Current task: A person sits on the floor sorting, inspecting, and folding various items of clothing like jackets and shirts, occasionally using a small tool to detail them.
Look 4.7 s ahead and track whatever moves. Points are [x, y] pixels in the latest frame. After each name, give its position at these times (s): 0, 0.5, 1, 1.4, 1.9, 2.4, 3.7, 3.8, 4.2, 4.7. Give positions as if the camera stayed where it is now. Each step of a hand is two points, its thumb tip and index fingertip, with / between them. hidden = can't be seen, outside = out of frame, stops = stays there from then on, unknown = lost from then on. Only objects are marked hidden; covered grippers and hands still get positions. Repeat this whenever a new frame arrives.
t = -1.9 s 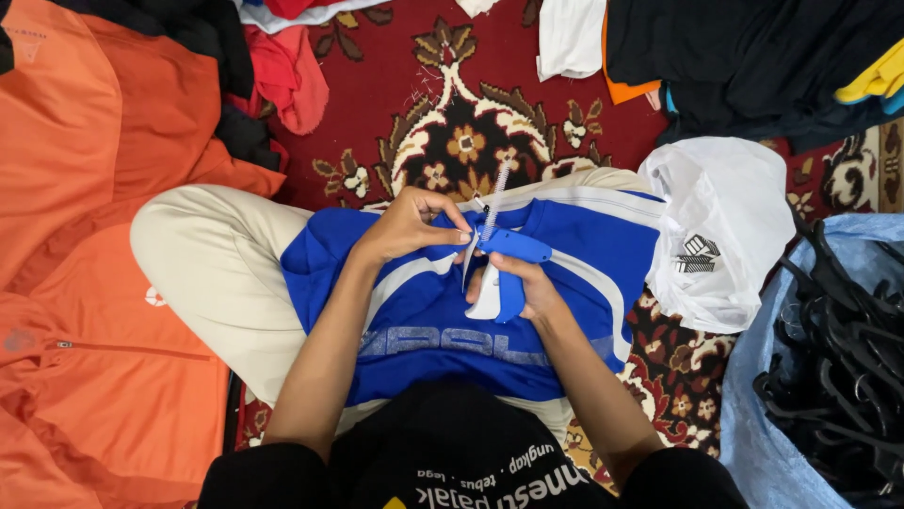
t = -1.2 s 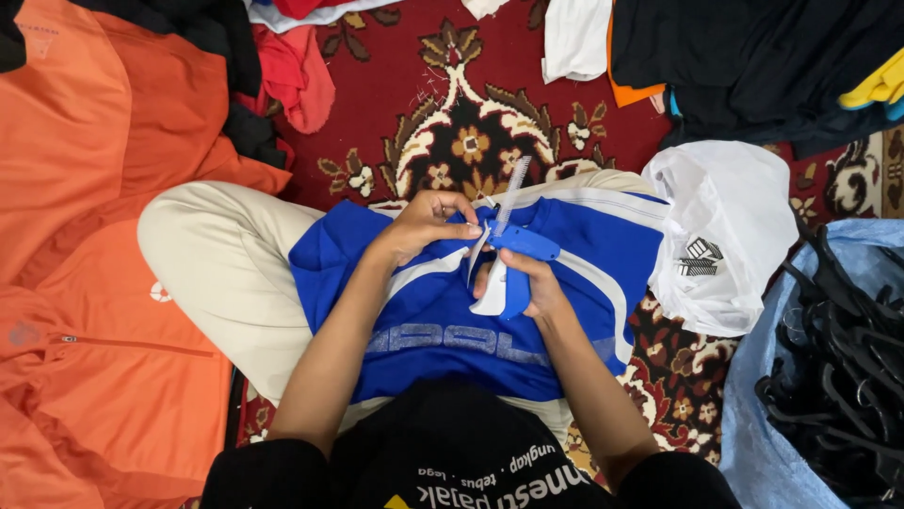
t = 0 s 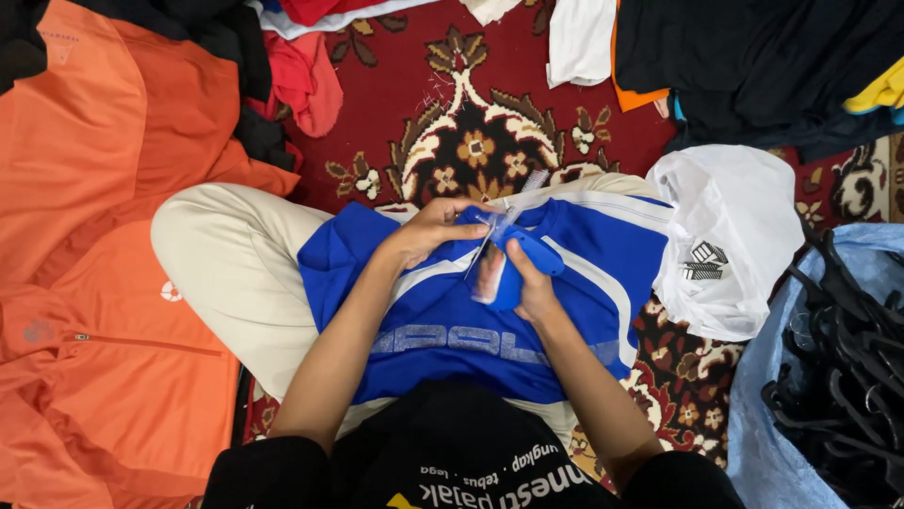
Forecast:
blue T-shirt with white stripes: [477, 304] [484, 304] [477, 303] [471, 302] [478, 303] [474, 298] [489, 285] [489, 289] [488, 290] [510, 296]
blue tagging gun: [517, 256] [512, 249] [507, 245] [502, 242] [504, 258] [520, 229] [619, 90] [616, 95] [604, 94] [604, 94]
black-and-white striped hang tag: [479, 250] [476, 250] [463, 221] [466, 229] [463, 230] [470, 214] [487, 209] [486, 208] [482, 204] hidden
left hand: [487, 229]/[492, 209] [482, 220]/[482, 212] [453, 190]/[453, 184] [460, 191]/[459, 191] [463, 202]/[449, 197] [464, 194]/[452, 191] [469, 186]/[460, 181] [470, 182]/[462, 173] [469, 174]/[460, 164] [376, 272]/[364, 254]
right hand: [515, 243]/[492, 267] [508, 235]/[484, 246] [496, 230]/[482, 252] [491, 222]/[477, 247] [472, 254]/[466, 269] [489, 231]/[492, 214] [611, 105]/[661, 82] [607, 96]/[625, 88] [544, 229]/[564, 208] [704, 226]/[712, 220]

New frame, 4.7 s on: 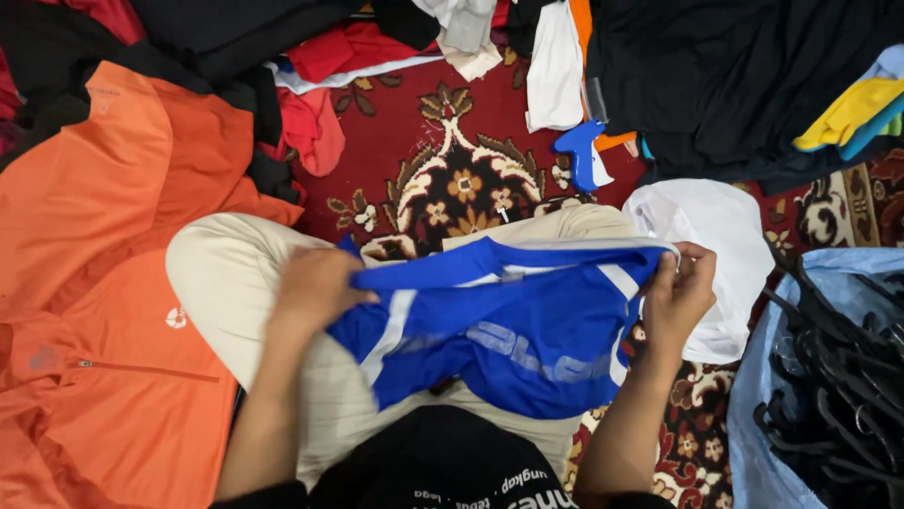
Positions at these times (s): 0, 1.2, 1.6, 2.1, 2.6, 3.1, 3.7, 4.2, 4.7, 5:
blue T-shirt with white stripes: [494, 322] [311, 326] [267, 363] [271, 244] [282, 250] [206, 357] outside [92, 457] outside [83, 415]
left hand: [369, 301]/[359, 285] [216, 364]/[204, 363] [71, 508]/[76, 488] [98, 359]/[134, 337] [203, 295]/[213, 306] outside/[16, 496] outside outside outside outside
right hand: [672, 254]/[677, 247] [382, 271]/[387, 258] [400, 237]/[397, 238] [348, 229]/[365, 209] [372, 201]/[375, 200] [290, 222]/[307, 228] [154, 294]/[170, 295] outside outside [163, 243]/[136, 254]

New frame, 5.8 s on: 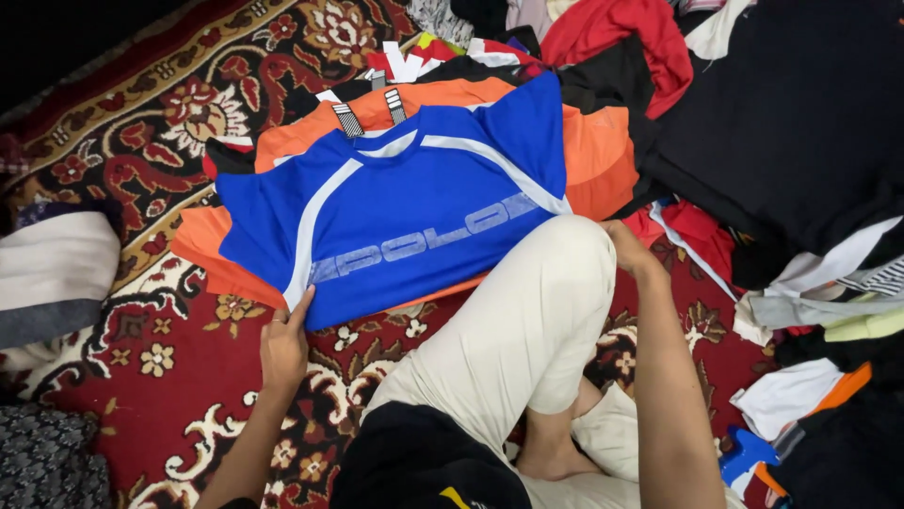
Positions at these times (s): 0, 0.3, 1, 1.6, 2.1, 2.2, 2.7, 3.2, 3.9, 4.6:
blue T-shirt with white stripes: [403, 215] [396, 221] [403, 206] [404, 203] [405, 202] [409, 199] [745, 232] stops
black shirt: [847, 445] [847, 445] [847, 445] [847, 445] [847, 445] [847, 445] [847, 445] [847, 445] [847, 445] outside
left hand: [297, 320]/[315, 290] [307, 301]/[296, 285] [454, 248]/[445, 210] [455, 244]/[446, 208] [454, 244]/[445, 209] [456, 242]/[445, 206] [452, 248]/[445, 213] [619, 227]/[598, 214] [653, 368]/[635, 346] [689, 427]/[675, 418]
right hand: [582, 244]/[576, 233] [583, 252]/[578, 238] [544, 178]/[549, 146] [588, 160]/[590, 151] [568, 145]/[576, 139] [612, 135]/[622, 123] [610, 263]/[610, 231] [598, 375]/[594, 365] [788, 486]/[792, 471] outside

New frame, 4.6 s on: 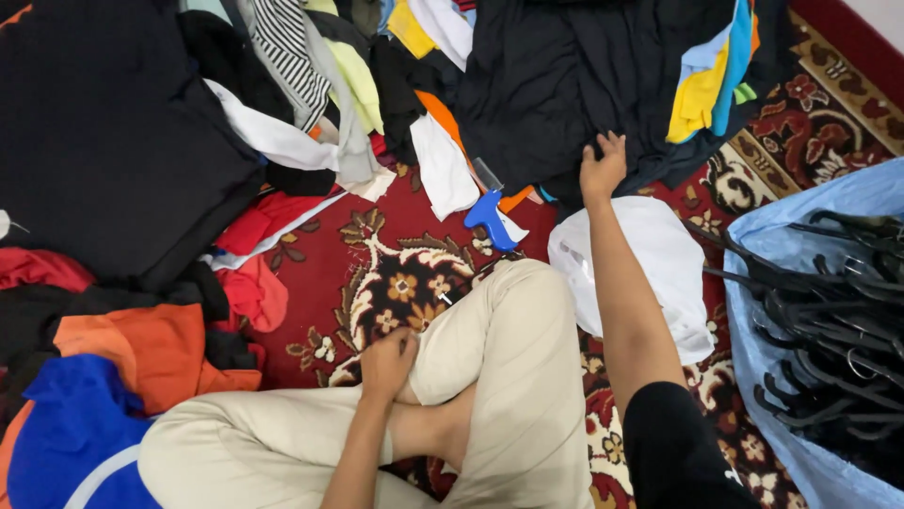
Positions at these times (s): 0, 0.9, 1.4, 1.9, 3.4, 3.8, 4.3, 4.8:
black shirt: [565, 92] [526, 128] [490, 193] [374, 347] [422, 433] outside [426, 455] [418, 475]
left hand: [412, 338]/[412, 336] [430, 176]/[464, 184] [432, 173]/[434, 155] [319, 317]/[304, 274] [353, 353]/[338, 349] [239, 504]/[250, 485] [366, 430]/[381, 421] outside/[317, 507]
right hand: [587, 147]/[598, 134] [490, 285]/[486, 284] [538, 186]/[525, 184] [478, 231]/[461, 172] [518, 310]/[528, 303] [673, 337]/[668, 297] [570, 325]/[580, 316] [611, 359]/[633, 343]

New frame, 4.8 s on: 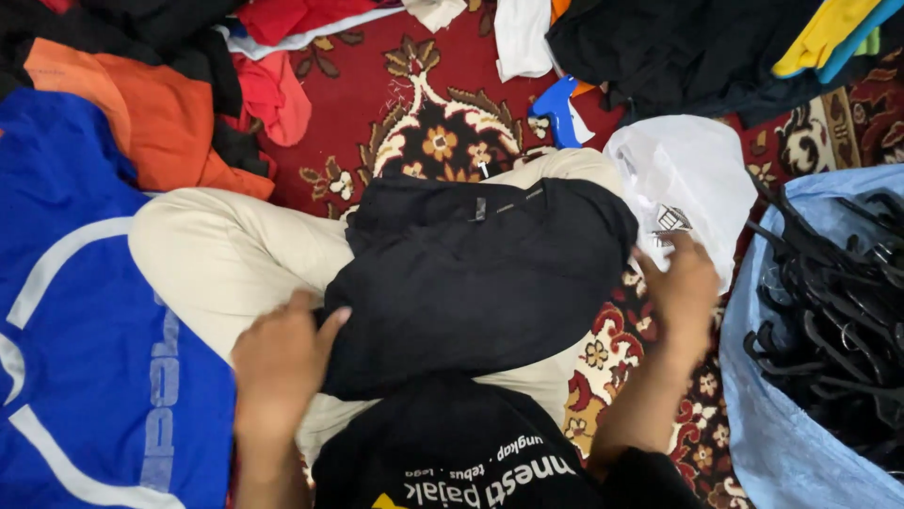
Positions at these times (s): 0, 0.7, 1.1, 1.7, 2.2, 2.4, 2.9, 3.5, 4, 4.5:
left hand: [349, 315]/[313, 307] [478, 236]/[473, 214] [476, 233]/[476, 228] [432, 172]/[430, 173] [394, 162]/[388, 157] [440, 199]/[440, 199] [464, 234]/[464, 219] [466, 218]/[467, 215] [472, 231]/[469, 195] [469, 231]/[467, 195]
right hand: [636, 252]/[662, 244] [482, 215]/[478, 208] [483, 212]/[479, 210] [479, 206]/[476, 205] [479, 206]/[475, 204] [488, 200]/[478, 195] [477, 214]/[472, 203] [479, 243]/[482, 250] [473, 241]/[480, 245] [476, 240]/[481, 222]

